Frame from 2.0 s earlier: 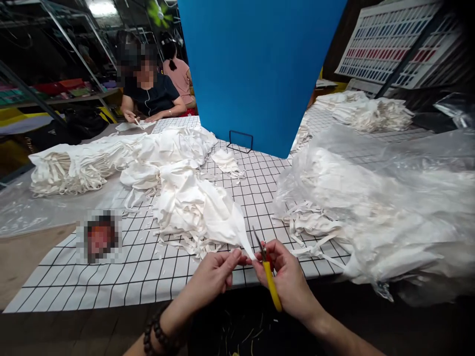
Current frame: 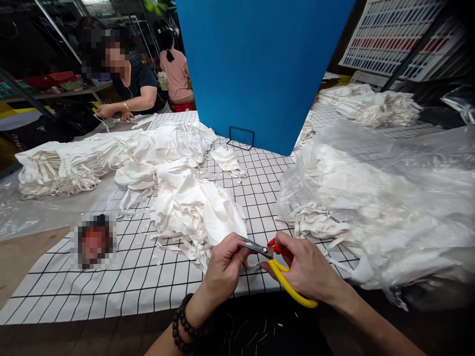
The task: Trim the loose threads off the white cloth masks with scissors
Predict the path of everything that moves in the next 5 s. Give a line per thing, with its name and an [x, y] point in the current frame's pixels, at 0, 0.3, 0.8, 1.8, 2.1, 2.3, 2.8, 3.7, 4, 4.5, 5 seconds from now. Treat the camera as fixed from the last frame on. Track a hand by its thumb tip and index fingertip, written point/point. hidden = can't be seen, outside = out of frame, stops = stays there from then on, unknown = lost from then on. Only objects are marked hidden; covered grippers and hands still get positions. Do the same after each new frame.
red and yellow scissors: [279, 262] [280, 261] [323, 234] [364, 259] [359, 245] [322, 220] [323, 288] [327, 215] [311, 253] [329, 256] [380, 273]
white cloth mask: [225, 217] [226, 216] [215, 221] hidden hidden hidden hidden hidden hidden hidden hidden
white cloth mask: hidden hidden hidden [326, 220] [294, 220] [296, 220] [297, 243] [263, 260] [249, 246] [255, 238] [245, 224]
left hand: [250, 247]/[255, 259] [249, 248]/[255, 259] [195, 189]/[198, 192] [310, 206]/[308, 208] [267, 212]/[267, 216] [275, 230]/[272, 235] [296, 248]/[294, 246] [237, 256]/[227, 246] [222, 223]/[214, 218] [300, 275]/[313, 284] [240, 198]/[238, 203]
right hand: [266, 266]/[280, 258] [266, 267]/[281, 258] [307, 236]/[320, 234] [351, 256]/[360, 257] [349, 246]/[358, 244] [320, 225]/[326, 219] [308, 294]/[313, 275] [320, 219]/[328, 214] [313, 256]/[314, 252] [304, 260]/[315, 247] [335, 270]/[336, 258]

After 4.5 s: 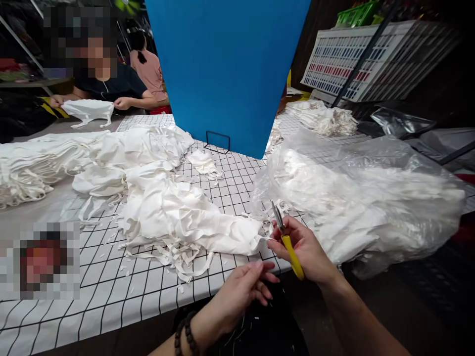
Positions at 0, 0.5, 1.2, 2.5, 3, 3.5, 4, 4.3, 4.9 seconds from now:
red and yellow scissors: [286, 240] [316, 246] [287, 274] [263, 258] [260, 258] [260, 260] [263, 249] [263, 245] [318, 193]
white cloth mask: [226, 233] [215, 220] [228, 222] [223, 224] [225, 225] [225, 226] [225, 227] [226, 227] [229, 213]
left hand: [265, 261]/[277, 268] [210, 196]/[210, 202] [257, 245]/[267, 252] [234, 243]/[237, 255] [237, 248]/[239, 260] [238, 249]/[241, 260] [241, 252]/[250, 257] [238, 263]/[250, 248] [178, 186]/[181, 193]
right hand: [267, 246]/[276, 235] [286, 249]/[289, 240] [265, 277]/[273, 271] [255, 268]/[260, 249] [249, 267]/[256, 254] [249, 263]/[262, 257] [251, 261]/[258, 252] [244, 250]/[256, 241] [292, 198]/[304, 190]

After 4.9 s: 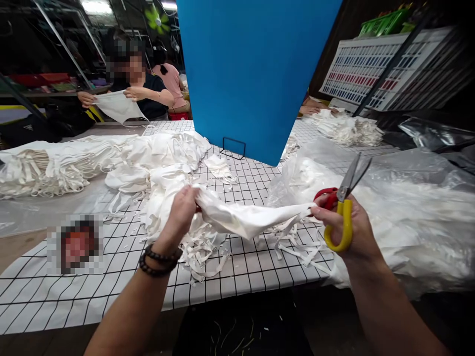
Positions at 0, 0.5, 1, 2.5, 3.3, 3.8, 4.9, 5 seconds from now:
red and yellow scissors: [340, 205] [307, 208] [306, 214] [269, 236] [276, 257] [275, 259] [274, 264] [273, 264]
white cloth mask: [246, 218] [244, 201] [249, 204] [242, 216] [247, 219] stops
left hand: [199, 188]/[201, 195] [216, 177]/[212, 175] [241, 212]/[238, 216] [250, 238]/[254, 246] [250, 241]/[255, 251] [250, 244]/[256, 252] [250, 248]/[255, 258] [249, 248]/[255, 258]
right hand: [312, 207]/[325, 200] [289, 210]/[301, 208] [287, 217]/[298, 212] [251, 234]/[262, 227] [267, 263]/[272, 249] [261, 266]/[272, 255] [258, 270]/[276, 260] [257, 268]/[277, 261]

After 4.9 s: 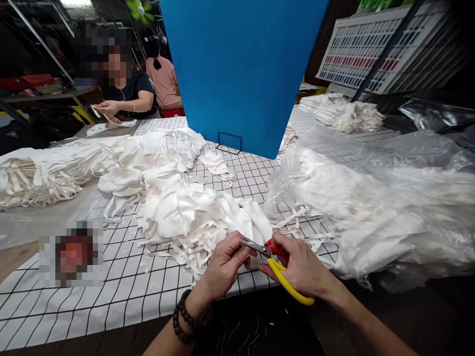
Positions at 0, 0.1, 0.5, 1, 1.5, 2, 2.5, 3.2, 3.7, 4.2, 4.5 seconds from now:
red and yellow scissors: [277, 262] [276, 262] [295, 243] [330, 239] [327, 227] [401, 229] [393, 212] [383, 191] outside [463, 210] [340, 217]
white cloth mask: [249, 220] [249, 220] [253, 223] [239, 206] hidden hidden hidden hidden hidden hidden hidden
clear plastic bag of masks: [375, 206] [375, 206] [375, 206] [375, 206] [375, 206] [397, 191] [371, 194] [377, 165] [384, 172] [380, 174] [406, 188]
left hand: [250, 248]/[256, 258] [250, 248]/[256, 257] [253, 239]/[252, 245] [239, 197]/[233, 201] [252, 198]/[250, 200] [328, 186]/[326, 165] [386, 263]/[364, 220] [321, 174]/[314, 163] [389, 216]/[397, 197] [286, 208]/[287, 212] [295, 186]/[279, 184]
right hand: [260, 269]/[278, 258] [259, 267]/[279, 259] [277, 246]/[290, 243] [316, 236]/[327, 234] [325, 227]/[330, 219] [392, 227]/[411, 223] unknown

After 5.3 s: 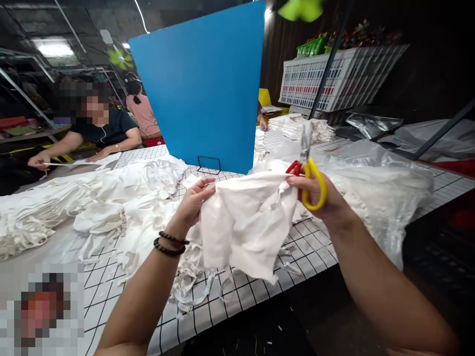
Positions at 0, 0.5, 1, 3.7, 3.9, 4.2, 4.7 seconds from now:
red and yellow scissors: [307, 173] [266, 244] [256, 256] [259, 246] [265, 259] [262, 264] [263, 269]
white cloth mask: [246, 222] [233, 245] [228, 244] [231, 234] [235, 236] [240, 236] [242, 236]
left hand: [216, 188]/[216, 183] [237, 270]/[223, 277] [226, 266]/[226, 270] [226, 248]/[230, 253] [229, 245]/[231, 250] [234, 250]/[237, 252] [236, 257]/[240, 260]
right hand: [285, 181]/[291, 179] [258, 254]/[264, 243] [243, 262]/[250, 250] [249, 250]/[258, 243] [252, 261]/[261, 252] [250, 274]/[259, 258] [250, 276]/[260, 264]

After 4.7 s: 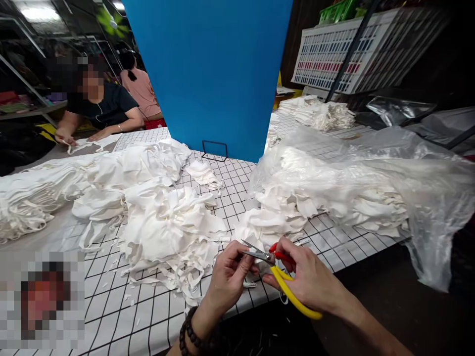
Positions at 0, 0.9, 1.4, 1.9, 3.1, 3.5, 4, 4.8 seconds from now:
red and yellow scissors: [282, 270] [297, 253] [278, 278] [296, 288] [295, 279] [289, 283] [289, 286] [323, 249]
white cloth mask: [258, 232] [257, 238] [233, 244] [238, 251] [235, 245] [235, 244] [234, 246] [186, 219]
left hand: [252, 256]/[255, 259] [232, 248]/[234, 250] [217, 262]/[214, 261] [277, 276]/[278, 289] [255, 266]/[263, 275] [259, 270]/[265, 283] [257, 272]/[265, 284] [149, 182]/[153, 185]
right hand: [267, 277]/[278, 264] [279, 258]/[292, 253] [277, 284]/[282, 275] [282, 287]/[287, 274] [285, 287]/[289, 270] [283, 293]/[284, 276] [282, 292]/[293, 284] [304, 248]/[314, 245]

